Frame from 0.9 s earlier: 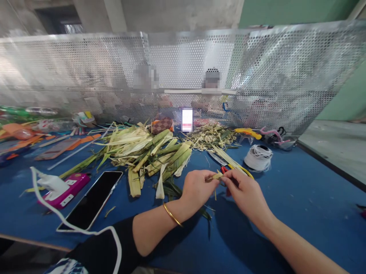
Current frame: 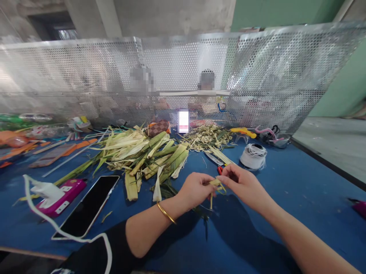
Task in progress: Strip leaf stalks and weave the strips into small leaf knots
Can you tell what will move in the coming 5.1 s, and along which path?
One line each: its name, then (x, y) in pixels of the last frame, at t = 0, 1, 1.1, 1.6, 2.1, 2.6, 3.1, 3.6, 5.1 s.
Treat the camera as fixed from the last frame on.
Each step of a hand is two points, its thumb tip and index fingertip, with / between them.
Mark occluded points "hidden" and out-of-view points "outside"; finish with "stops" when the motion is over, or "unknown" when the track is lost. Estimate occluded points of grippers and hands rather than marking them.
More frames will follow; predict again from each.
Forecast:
pale green woven leaf-strip knot: (216, 183) (217, 185) (219, 186) (222, 193) (219, 182) (209, 173) (210, 173) (207, 171) (219, 195)
left hand: (216, 188)/(219, 192) (220, 192)/(221, 195) (221, 193)/(221, 197) (230, 204)/(221, 208) (225, 188)/(220, 195) (220, 177)/(214, 183) (219, 175)/(216, 180) (211, 171)/(210, 173) (227, 191)/(220, 205)
right hand: (219, 177)/(225, 182) (215, 178)/(216, 184) (216, 176)/(217, 182) (216, 173)/(221, 180) (219, 170)/(223, 178) (211, 188)/(206, 191) (211, 194)/(209, 200) (216, 176)/(218, 179) (213, 181)/(216, 186)

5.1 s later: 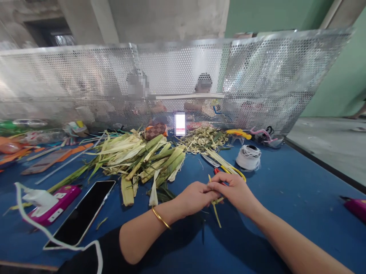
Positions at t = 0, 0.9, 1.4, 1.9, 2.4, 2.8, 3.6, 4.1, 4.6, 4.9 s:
pale green woven leaf-strip knot: (215, 197) (202, 169) (206, 174) (203, 171) (205, 176) (206, 180) (214, 199) (206, 170) (206, 173) (206, 174)
left hand: (222, 193)/(216, 207) (211, 173)/(209, 169) (212, 174)/(207, 172) (205, 167)/(207, 170) (212, 175)/(209, 178) (210, 170)/(213, 184) (226, 199)/(223, 210) (214, 174)/(213, 170) (215, 176)/(215, 174) (214, 178)/(213, 176)
right hand: (209, 183)/(212, 189) (210, 182)/(212, 190) (205, 192)/(211, 207) (214, 177)/(215, 182) (211, 186)/(221, 201) (215, 169)/(215, 178) (209, 183)/(216, 193) (236, 162)/(230, 170) (207, 183)/(210, 199) (206, 185)/(212, 202)

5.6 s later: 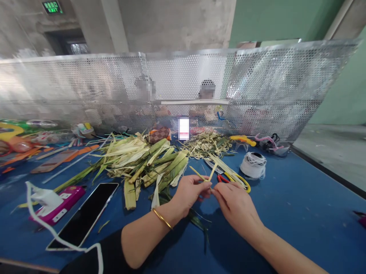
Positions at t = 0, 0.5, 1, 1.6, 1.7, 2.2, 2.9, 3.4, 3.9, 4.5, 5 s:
pale green woven leaf-strip knot: (208, 183) (207, 181) (214, 193) (207, 182) (208, 182) (206, 177) (208, 186) (213, 198) (219, 214) (210, 188) (211, 185)
left hand: (213, 184)/(212, 181) (209, 172)/(213, 178) (219, 193)/(219, 198) (211, 181)/(208, 180) (211, 179)/(211, 182) (210, 178)/(207, 174) (215, 185)/(214, 183) (220, 190)/(219, 202) (231, 206)/(224, 219) (216, 184)/(219, 195) (218, 183)/(219, 182)
right hand: (214, 189)/(215, 200) (219, 177)/(217, 192) (220, 177)/(219, 183) (217, 183)/(221, 193) (218, 181)/(221, 190) (217, 182)/(218, 190) (211, 190)/(218, 204) (224, 177)/(223, 181) (216, 188)/(219, 193) (215, 190)/(214, 197) (217, 189)/(216, 196)

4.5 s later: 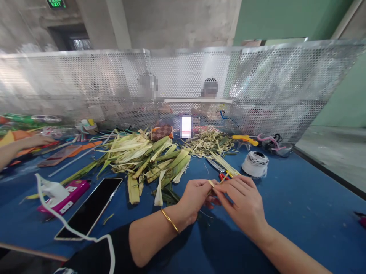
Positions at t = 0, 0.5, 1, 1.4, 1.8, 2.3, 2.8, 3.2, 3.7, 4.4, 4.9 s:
pale green woven leaf-strip knot: (213, 185) (214, 182) (213, 179) (213, 180) (212, 181) (210, 178) (218, 182) (215, 182) (214, 180) (215, 182) (217, 187)
left hand: (219, 181)/(221, 191) (221, 180)/(222, 179) (222, 180)/(221, 177) (222, 185)/(221, 178) (222, 184)/(219, 177) (217, 182)/(216, 176) (225, 189)/(227, 185) (222, 187)/(221, 182) (220, 185)/(221, 182) (218, 187)/(222, 186) (218, 191)/(222, 194)
right hand: (219, 187)/(217, 193) (220, 185)/(219, 192) (216, 189)/(211, 190) (219, 187)/(214, 190) (218, 179)/(222, 183) (223, 185)/(215, 186) (222, 180)/(225, 189) (220, 180)/(225, 189) (224, 179)/(220, 180) (218, 184)/(220, 187) (219, 185)/(220, 181)

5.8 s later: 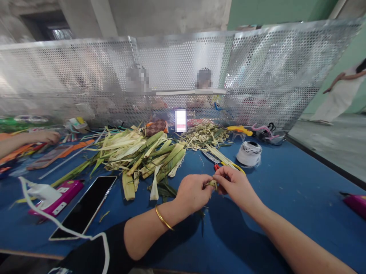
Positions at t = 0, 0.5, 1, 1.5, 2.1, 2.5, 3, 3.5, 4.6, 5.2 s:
pale green woven leaf-strip knot: (213, 184) (217, 186) (216, 190) (219, 191) (218, 188) (210, 179) (210, 176) (204, 167) (205, 172) (206, 172)
left hand: (210, 188)/(216, 193) (221, 191)/(220, 194) (222, 193)/(218, 200) (229, 198)/(218, 206) (227, 189)/(217, 199) (219, 179)/(212, 190) (217, 176)/(214, 183) (211, 173)/(210, 169) (209, 169)/(205, 169) (209, 168)/(210, 173)
right hand: (212, 175)/(218, 181) (213, 170)/(218, 178) (210, 179)/(215, 183) (210, 175)/(217, 181) (210, 174)/(214, 179) (211, 172)/(220, 179) (221, 165)/(222, 168) (207, 178)/(206, 182) (206, 184)/(205, 190) (209, 175)/(214, 185)

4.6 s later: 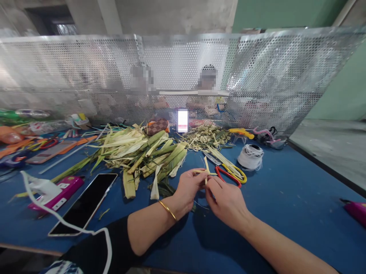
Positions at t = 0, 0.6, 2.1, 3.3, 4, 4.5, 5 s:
pale green woven leaf-strip knot: (206, 174) (207, 173) (211, 184) (205, 163) (210, 171) (206, 170) (208, 178)
left hand: (211, 171)/(207, 171) (211, 169)/(211, 174) (218, 183)/(217, 190) (211, 168)/(210, 161) (214, 174)/(215, 170) (210, 170)/(212, 172) (211, 178)/(213, 180)
right hand: (208, 185)/(206, 191) (210, 177)/(215, 187) (215, 171)/(219, 181) (226, 165)/(222, 169) (206, 187)/(208, 201) (212, 176)/(215, 183) (209, 187)/(210, 197)

